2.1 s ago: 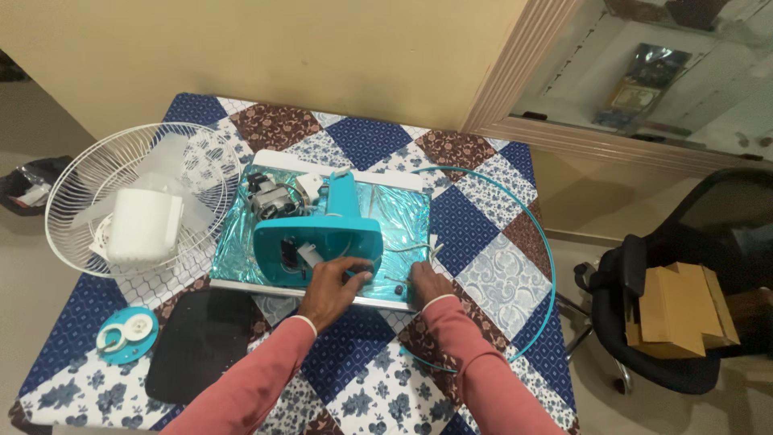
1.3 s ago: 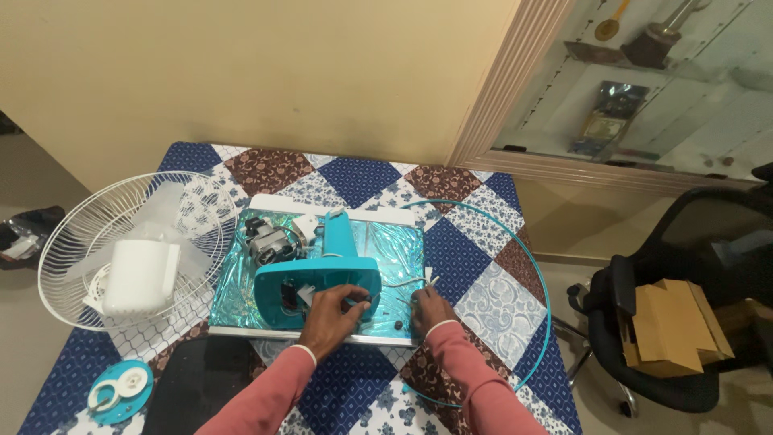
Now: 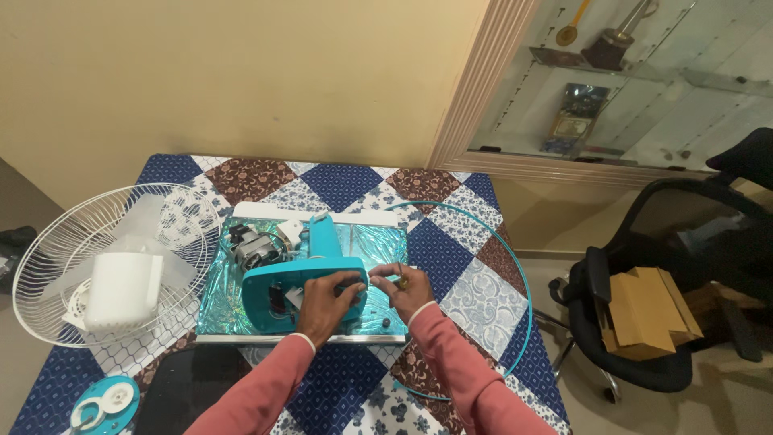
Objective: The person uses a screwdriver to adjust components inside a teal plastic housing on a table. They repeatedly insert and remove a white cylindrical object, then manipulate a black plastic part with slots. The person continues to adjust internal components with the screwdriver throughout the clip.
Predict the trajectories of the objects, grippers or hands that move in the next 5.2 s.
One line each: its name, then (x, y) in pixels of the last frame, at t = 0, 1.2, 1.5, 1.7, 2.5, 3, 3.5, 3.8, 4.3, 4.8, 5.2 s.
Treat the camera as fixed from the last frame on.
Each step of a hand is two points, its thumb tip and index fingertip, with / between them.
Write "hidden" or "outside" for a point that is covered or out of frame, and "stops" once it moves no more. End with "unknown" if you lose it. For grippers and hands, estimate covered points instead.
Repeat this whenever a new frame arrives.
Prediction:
small yellow-handled screwdriver: (400, 283) (401, 288) (402, 283) (404, 287) (404, 287) (405, 296) (403, 304) (402, 309) (400, 317) (411, 312) (438, 305)
small black plastic piece: (385, 323) (385, 323) (385, 323) (385, 323) (385, 323) (385, 323) hidden hidden hidden hidden (407, 310)
left hand: (361, 287)/(360, 276) (360, 295)/(364, 282) (362, 296)/(366, 285) (361, 297)/(369, 287) (365, 291)/(368, 284) (363, 294)/(367, 293) (370, 303)/(373, 303) (372, 304)/(375, 302) (365, 304)/(368, 301) (371, 316)/(374, 312) (391, 319)/(393, 314)
right hand: (372, 280)/(372, 274) (370, 294)/(371, 287) (369, 298)/(372, 288) (370, 299)/(372, 290) (373, 295)/(372, 284) (387, 302)/(386, 297) (383, 321)/(381, 312) (386, 323)/(386, 317) (386, 328)/(386, 319) (394, 324)/(394, 317) (408, 317)/(410, 308)

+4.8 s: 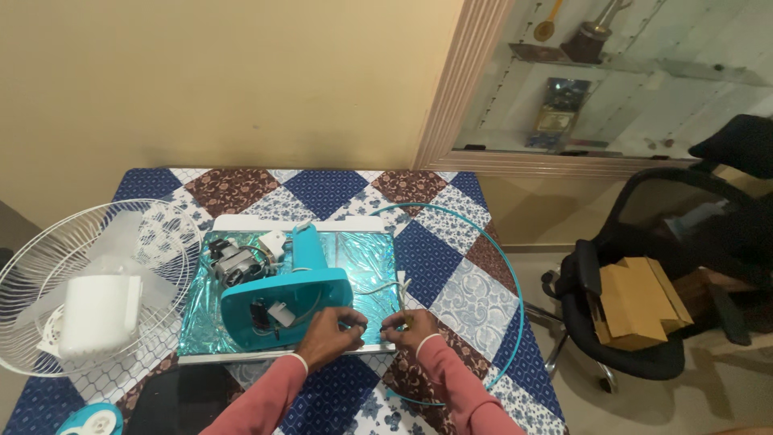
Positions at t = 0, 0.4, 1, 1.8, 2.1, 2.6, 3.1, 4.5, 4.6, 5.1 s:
small yellow-handled screwdriver: (402, 321) (429, 314) (444, 336) (434, 354) (433, 359) (455, 380) (461, 403) outside outside (567, 429)
small black plastic piece: hidden (398, 321) (405, 338) (390, 359) (386, 359) (406, 371) (414, 385) (501, 417) (515, 421) (514, 412)
left hand: (360, 329)/(364, 325) (380, 333)/(382, 326) (391, 346)/(394, 340) (383, 361)/(390, 351) (380, 358)/(387, 348) (398, 370)/(406, 363) (410, 377)/(422, 374) (481, 408)/(485, 402) (493, 411)/(497, 405) (521, 404)/(522, 399)
right hand: (385, 335)/(386, 328) (399, 328)/(401, 318) (411, 342)/(409, 329) (405, 353)/(400, 340) (398, 359)/(395, 343) (419, 371)/(419, 357) (427, 385)/(431, 371) (500, 419)/(504, 414) (511, 422)/(515, 411) (538, 417)/(532, 408)

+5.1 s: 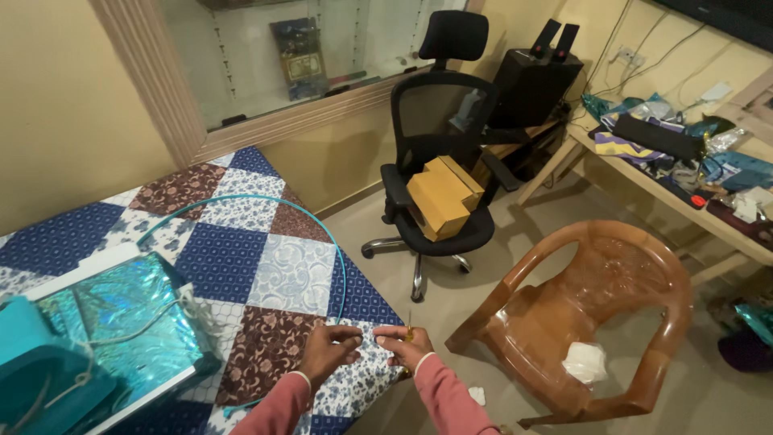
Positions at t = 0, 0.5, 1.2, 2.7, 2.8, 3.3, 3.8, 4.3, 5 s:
small yellow-handled screwdriver: (408, 334) (389, 338) (385, 340) (375, 345) (374, 343) (358, 344) (235, 365) (191, 359) (199, 361)
small black plastic piece: (357, 350) (371, 340) (370, 339) (362, 344) stops
left hand: (358, 340)/(361, 334) (352, 345)/(354, 343) (348, 346)/(352, 339) (343, 357)/(348, 354) (338, 362)/(342, 360) (311, 363)/(310, 355) (183, 405)/(179, 400) outside/(129, 432) (140, 426)/(146, 414)
right hand: (381, 340)/(377, 335) (371, 343)/(371, 338) (371, 344)/(370, 337) (368, 350)/(365, 335) (373, 350)/(367, 334) (346, 348)/(343, 338) (211, 377)/(209, 368) (176, 366)/(173, 354) (176, 366)/(179, 361)

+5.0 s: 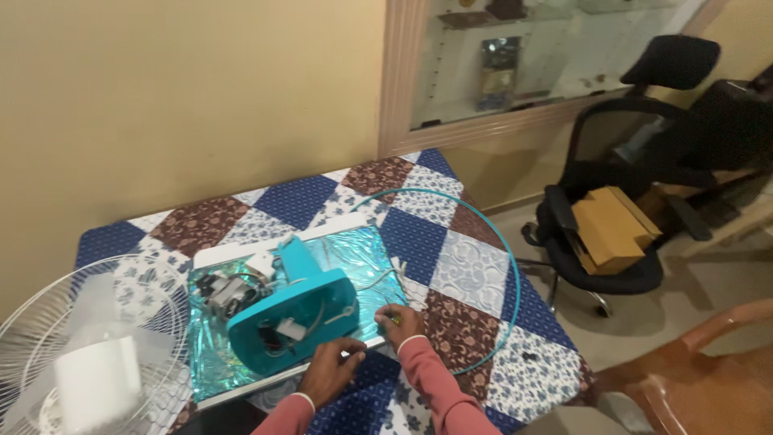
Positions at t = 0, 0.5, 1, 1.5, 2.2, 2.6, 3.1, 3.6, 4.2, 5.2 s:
teal plastic fan base housing: (294, 317) (294, 317) (294, 317) (294, 317) (294, 317) (294, 317) (294, 317) (310, 304) (309, 314) (298, 316)
small yellow-handled screwdriver: (394, 320) (496, 340) (541, 370) (536, 363) (536, 370) (494, 341) (422, 338) (367, 332) (324, 332) (343, 350)
white cylindrical capacitor: (291, 329) (291, 329) (291, 329) (291, 329) (291, 329) (291, 329) (291, 329) (291, 329) (295, 335) (324, 349)
left hand: (360, 357)/(361, 349) (462, 367)/(464, 334) (517, 376)/(512, 351) (517, 370)/(511, 354) (501, 381)/(495, 369) (479, 360)/(474, 335) (398, 358)/(395, 335) (289, 372)/(288, 350) (262, 357)/(256, 344) (258, 369)/(253, 350)
right hand: (378, 319)/(379, 315) (470, 338)/(471, 330) (522, 362)/(524, 360) (522, 359)/(525, 357) (524, 368)/(528, 364) (475, 348)/(477, 338) (405, 346)/(402, 335) (354, 342)/(358, 320) (297, 342)/(307, 323) (317, 355)/(328, 342)

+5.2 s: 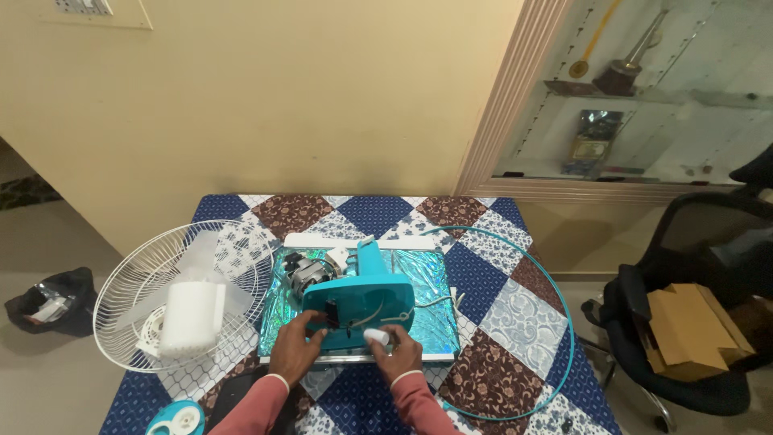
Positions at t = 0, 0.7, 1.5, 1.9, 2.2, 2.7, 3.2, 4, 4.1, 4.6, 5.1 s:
teal plastic fan base housing: (358, 304) (373, 308) (376, 315) (370, 314) (378, 314) (371, 317) (370, 318) (381, 310) stops
small yellow-handled screwdriver: (393, 342) (408, 341) (404, 321) (400, 319) (401, 317) (394, 325) (401, 327) (408, 334) (404, 334) (410, 335) (407, 327)
white cylindrical capacitor: (377, 336) (388, 337) (374, 324) (369, 319) (366, 320) (355, 335) (348, 326) (370, 319) (370, 321) (391, 327) (380, 319)
left hand: (324, 332)/(322, 316) (352, 339)/(352, 324) (351, 332)/(345, 340) (344, 346)/(347, 335) (349, 351)/(352, 340) (356, 344)/(350, 329) (355, 332)/(341, 334) (372, 324)/(362, 330) (371, 328)/(362, 325) (365, 338)/(363, 337) (355, 341)/(352, 337)
right hand: (370, 339)/(381, 331) (390, 339)/(394, 334) (381, 317)/(392, 314) (367, 320)/(380, 312) (374, 319)/(378, 315) (367, 335)/(369, 325) (367, 338)/(379, 329) (386, 324)/(389, 313) (379, 324)/(383, 315) (390, 329)/(402, 316) (381, 327)/(387, 308)

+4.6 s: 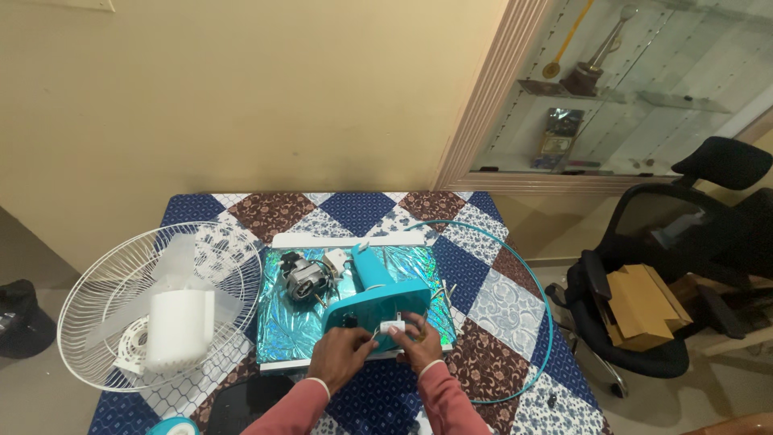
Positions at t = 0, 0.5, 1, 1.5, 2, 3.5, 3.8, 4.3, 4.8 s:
teal plastic fan base housing: (377, 311) (376, 311) (374, 315) (373, 316) (380, 317) (368, 313) (369, 315) (377, 311) (381, 296)
small yellow-handled screwdriver: (412, 334) (409, 326) (408, 327) (406, 329) (404, 330) (359, 330) (366, 331) (363, 329) (369, 313)
white cylindrical capacitor: (391, 327) (381, 321) (365, 317) (373, 326) (377, 325) (375, 317) stops
left hand: (375, 342)/(370, 340) (365, 346)/(359, 341) (338, 343)/(333, 341) (335, 340)/(332, 338) (332, 338)/(331, 331) (320, 319)/(328, 291) (333, 322)/(335, 282) (325, 307)/(338, 287) (343, 301)/(339, 283)
right hand: (392, 330)/(401, 315) (384, 329)/(387, 309) (378, 322)/(376, 304) (376, 332)/(385, 311) (387, 327)/(403, 311) (358, 332)/(362, 328) (367, 332)/(371, 332) (364, 328)/(365, 329) (368, 312)/(369, 312)

